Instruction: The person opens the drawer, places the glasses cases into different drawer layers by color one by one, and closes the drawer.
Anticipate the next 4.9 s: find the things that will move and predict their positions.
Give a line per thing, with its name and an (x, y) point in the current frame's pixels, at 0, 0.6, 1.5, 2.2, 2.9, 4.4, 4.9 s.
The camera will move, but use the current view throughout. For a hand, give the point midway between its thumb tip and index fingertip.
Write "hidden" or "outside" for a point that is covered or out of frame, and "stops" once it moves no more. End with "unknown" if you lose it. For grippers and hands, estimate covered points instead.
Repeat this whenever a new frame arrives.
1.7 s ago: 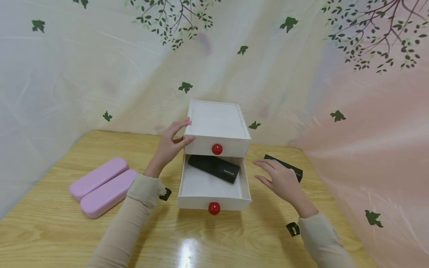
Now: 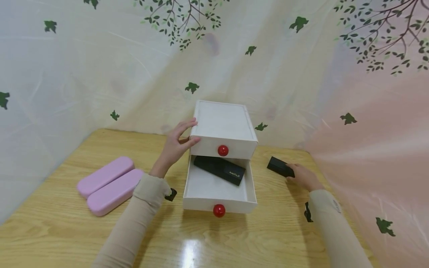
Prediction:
black glasses case: (286, 170) (284, 172) (284, 177) (284, 178) (290, 177) (270, 178) (253, 176)
right hand: (286, 172) (288, 173) (284, 175) (283, 176) (288, 176) (273, 180) (256, 178)

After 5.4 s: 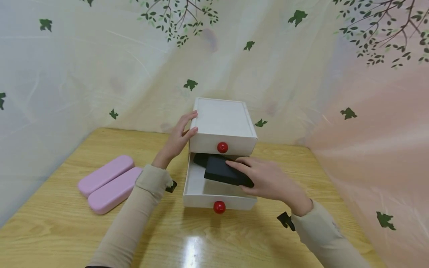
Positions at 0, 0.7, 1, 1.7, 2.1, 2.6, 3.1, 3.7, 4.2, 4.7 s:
black glasses case: (229, 172) (217, 179) stops
right hand: (234, 176) (219, 182) (217, 183) (215, 183) (216, 185) (216, 184) (222, 182) (228, 184) (229, 199) (226, 215)

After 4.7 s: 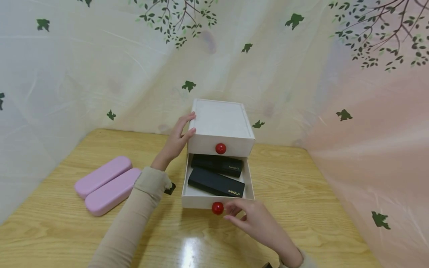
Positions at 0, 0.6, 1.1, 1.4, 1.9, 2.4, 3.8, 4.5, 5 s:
white drawer with red knob: (218, 191) (218, 191) (218, 190) (218, 190) (216, 188) (217, 183) (218, 171) (218, 166) (217, 163)
right hand: (224, 215) (218, 216) (218, 212) (218, 211) (216, 205) (217, 199) (220, 179) (220, 171) (219, 166)

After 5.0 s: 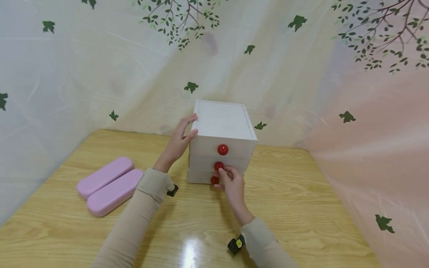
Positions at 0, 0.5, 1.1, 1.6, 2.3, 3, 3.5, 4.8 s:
left hand: (198, 124) (198, 123) (196, 122) (184, 130) (185, 158) (204, 177) (207, 183) (214, 182)
right hand: (221, 167) (226, 168) (263, 149) (253, 133) (248, 131) stops

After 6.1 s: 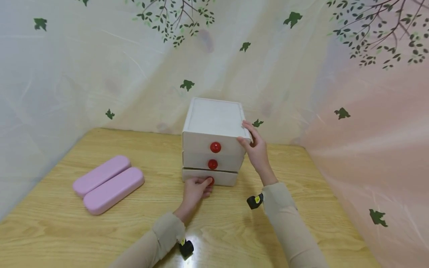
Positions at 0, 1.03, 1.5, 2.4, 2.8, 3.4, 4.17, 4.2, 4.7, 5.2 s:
white drawer with red knob: (210, 178) (209, 185) (210, 191) (209, 199) (207, 201) stops
left hand: (211, 181) (211, 194) (213, 202) (211, 216) (209, 218) (208, 220) (184, 219) (183, 218) (160, 209) (146, 181)

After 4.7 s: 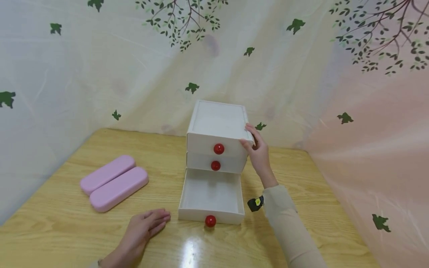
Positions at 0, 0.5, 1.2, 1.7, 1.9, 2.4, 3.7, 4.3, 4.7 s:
pink glasses case: (119, 189) (119, 189) (119, 189) (120, 188) (120, 189) (138, 193) (140, 194) (161, 186) (183, 183)
left hand: (165, 210) (152, 182) (137, 178) (133, 182) (132, 184) (146, 190) (144, 193) (165, 185) (187, 184)

